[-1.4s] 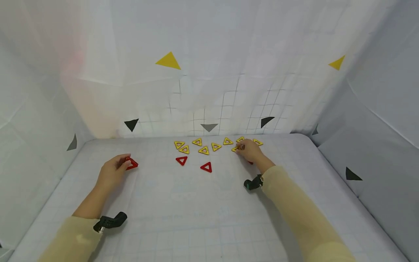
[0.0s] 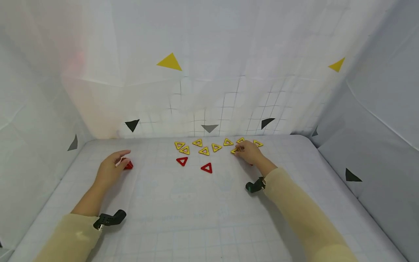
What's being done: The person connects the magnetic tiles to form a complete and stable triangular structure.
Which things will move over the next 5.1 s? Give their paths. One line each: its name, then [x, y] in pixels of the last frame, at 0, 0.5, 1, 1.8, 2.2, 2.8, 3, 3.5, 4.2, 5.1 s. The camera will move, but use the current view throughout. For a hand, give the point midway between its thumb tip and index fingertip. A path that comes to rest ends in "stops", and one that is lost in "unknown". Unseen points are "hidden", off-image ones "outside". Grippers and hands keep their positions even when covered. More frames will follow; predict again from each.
yellow triangular magnetic tile: [236, 151] [233, 156] [232, 165] [231, 178] [228, 185] [226, 191] [225, 192] [223, 193] [221, 196] [217, 198]
red triangular magnetic tile: [182, 161] [182, 161] [182, 161] [182, 160] [182, 161] [182, 172] [182, 178] [186, 190] [198, 199] [204, 198]
left hand: [133, 156] [149, 155] [171, 159] [188, 159] [189, 162] [190, 175] [191, 181] [192, 191] [203, 200] [209, 200]
right hand: [239, 151] [237, 156] [235, 165] [234, 179] [231, 185] [228, 192] [227, 193] [226, 193] [224, 196] [221, 198]

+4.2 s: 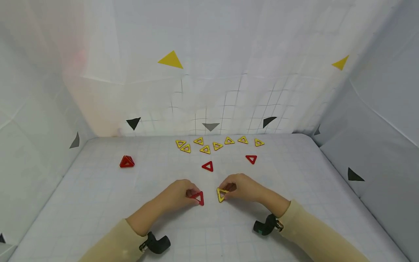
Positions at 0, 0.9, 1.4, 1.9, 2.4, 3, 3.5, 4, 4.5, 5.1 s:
red triangular magnetic tile: [199, 197] [205, 197] [208, 197] [209, 197] stops
left hand: [203, 199] [210, 199] [212, 200] [212, 200] [213, 200] [212, 198] [198, 166] [187, 144] [183, 140] [184, 142]

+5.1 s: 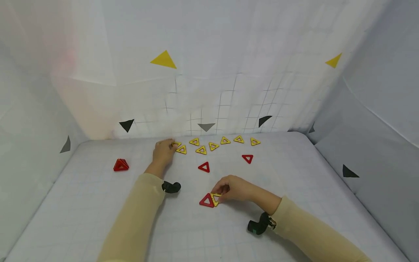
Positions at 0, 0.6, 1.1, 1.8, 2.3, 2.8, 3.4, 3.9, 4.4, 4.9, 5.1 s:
yellow triangular magnetic tile: [175, 146] [170, 151] [172, 166] [187, 187] [196, 195] stops
left hand: [180, 143] [175, 151] [178, 167] [192, 190] [203, 197] [205, 199] [205, 197] [200, 181] [190, 152] [189, 147] [189, 149]

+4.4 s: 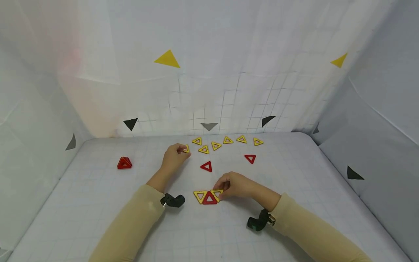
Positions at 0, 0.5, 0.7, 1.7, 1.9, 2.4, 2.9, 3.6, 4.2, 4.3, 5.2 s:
yellow triangular magnetic tile: [185, 149] [185, 149] [185, 149] [183, 155] [184, 161] [193, 182] [204, 203] [205, 209] [207, 208] stops
left hand: [193, 151] [192, 147] [192, 148] [190, 156] [191, 162] [201, 183] [212, 206] [213, 212] [216, 211] [216, 210] [213, 205]

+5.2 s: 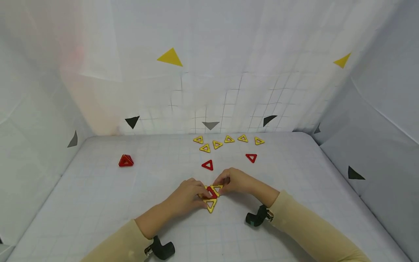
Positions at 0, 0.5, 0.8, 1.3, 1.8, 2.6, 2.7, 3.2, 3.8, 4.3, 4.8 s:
left hand: [214, 204] [208, 194] [205, 192] [205, 193] [206, 193] [208, 187] [208, 187] [209, 188] stops

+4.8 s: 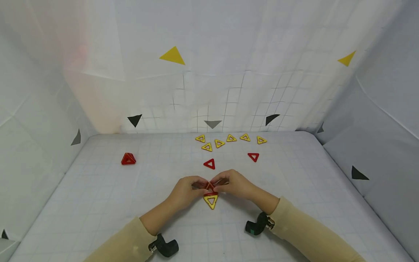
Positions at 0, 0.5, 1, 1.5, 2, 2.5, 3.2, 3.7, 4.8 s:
yellow triangular magnetic tile: [211, 200] [211, 201] [211, 200] [210, 200] [210, 199] [211, 194] [210, 191] stops

